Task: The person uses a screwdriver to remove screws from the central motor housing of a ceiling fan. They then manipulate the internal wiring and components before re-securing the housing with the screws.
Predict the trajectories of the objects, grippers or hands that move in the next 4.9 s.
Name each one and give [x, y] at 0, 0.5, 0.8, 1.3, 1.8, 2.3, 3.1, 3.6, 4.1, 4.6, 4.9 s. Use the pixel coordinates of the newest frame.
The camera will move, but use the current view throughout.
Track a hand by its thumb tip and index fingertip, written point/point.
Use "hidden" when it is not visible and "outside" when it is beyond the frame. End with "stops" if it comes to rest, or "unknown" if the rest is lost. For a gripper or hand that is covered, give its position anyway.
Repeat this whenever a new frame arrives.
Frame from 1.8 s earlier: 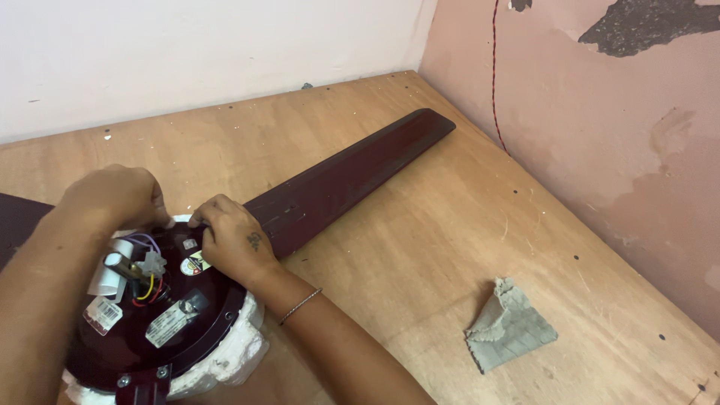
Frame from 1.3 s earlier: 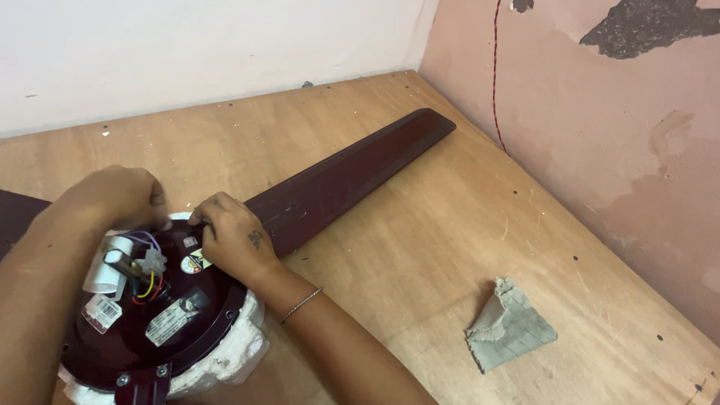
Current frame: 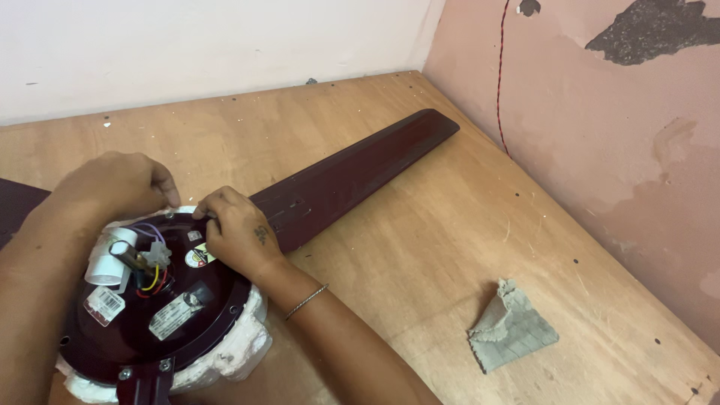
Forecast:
small silver screw: hidden hidden hidden hidden hidden hidden outside outside outside [54, 341] [49, 340]
left hand: [159, 205]/[168, 203] [156, 210]/[157, 208] [146, 210]/[140, 205] [171, 216]/[152, 197] [164, 207]/[162, 209] [158, 201]/[154, 194] outside outside outside [66, 347]/[48, 329] [43, 342]/[13, 329]
right hand: [213, 221]/[201, 217] [214, 219]/[202, 217] [215, 218]/[203, 216] [217, 220]/[204, 217] [217, 219]/[204, 216] [216, 218]/[204, 213] [217, 213]/[208, 214] [220, 213]/[210, 213] [221, 212]/[210, 210] [210, 323]/[179, 324] [98, 360]/[79, 352]

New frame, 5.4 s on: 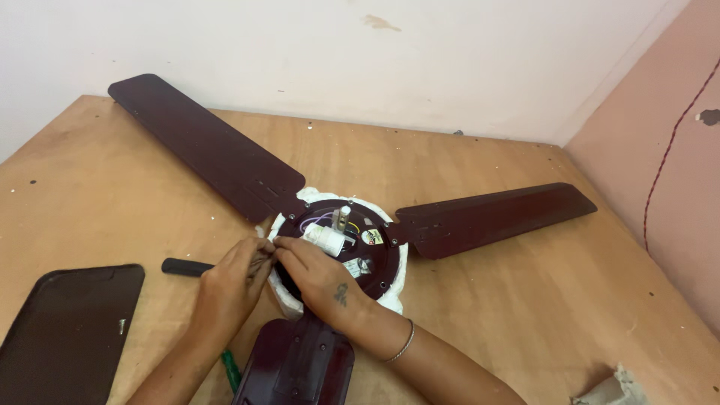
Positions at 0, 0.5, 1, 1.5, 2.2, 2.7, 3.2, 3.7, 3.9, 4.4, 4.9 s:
black-handled screwdriver: [191, 269] [191, 269] [219, 271] [193, 269] [212, 229] [241, 242] [252, 231] [272, 214] [267, 223] [276, 227] [265, 226]
left hand: [272, 261]/[265, 242] [272, 265]/[262, 239] [235, 255]/[225, 242] [183, 287]/[176, 262] [199, 225]/[186, 216] [255, 242]/[222, 230] [266, 233]/[241, 221] [286, 227]/[263, 193] [286, 225]/[265, 210] [289, 235]/[272, 178] [269, 223]/[264, 187]
right hand: [291, 269]/[278, 250] [296, 262]/[272, 230] [293, 258]/[270, 232] [296, 258]/[276, 241] [291, 258]/[278, 240] [312, 249]/[279, 227] [286, 257]/[273, 232] [281, 253]/[282, 232] [280, 255]/[281, 231] [283, 254]/[280, 232] [281, 247]/[277, 208]

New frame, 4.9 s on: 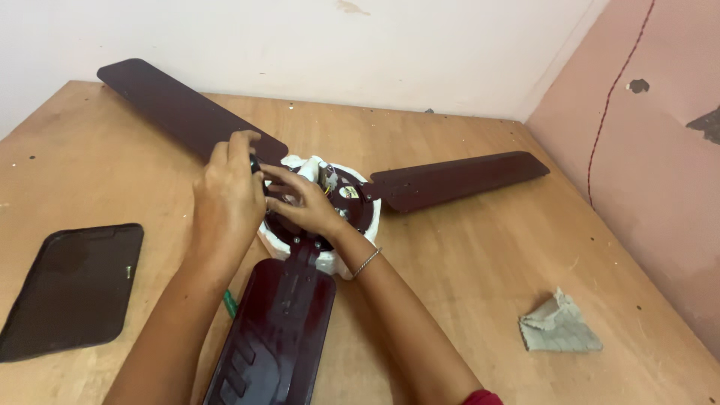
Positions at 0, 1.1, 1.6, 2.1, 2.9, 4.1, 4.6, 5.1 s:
black-handled screwdriver: [255, 168] [288, 178] [277, 176] [274, 162] [276, 170] hidden hidden [284, 180]
left hand: [258, 171]/[252, 137] [298, 175]/[268, 163] [290, 178]/[269, 139] [280, 161]/[270, 143] [291, 167]/[259, 152] [282, 175]/[262, 149] [272, 167]/[257, 153] [290, 180]/[288, 172]
right hand: [269, 203]/[264, 168] [270, 208]/[281, 174] [276, 204]/[274, 176] [274, 200]/[272, 168] [274, 202]/[272, 177] [274, 205]/[274, 172] [273, 205]/[275, 172] [266, 203]/[281, 174]

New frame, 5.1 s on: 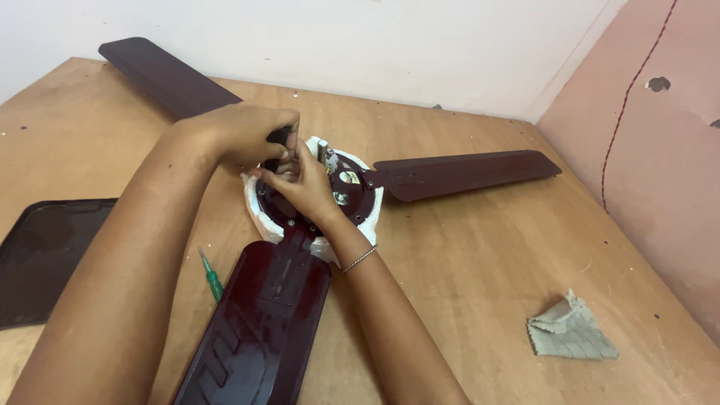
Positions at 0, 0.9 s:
black-handled screwdriver: [276, 146] outside
left hand: [282, 149]/[281, 142] [98, 253]/[102, 232]
right hand: [259, 175]/[276, 147] [257, 209]/[252, 201]

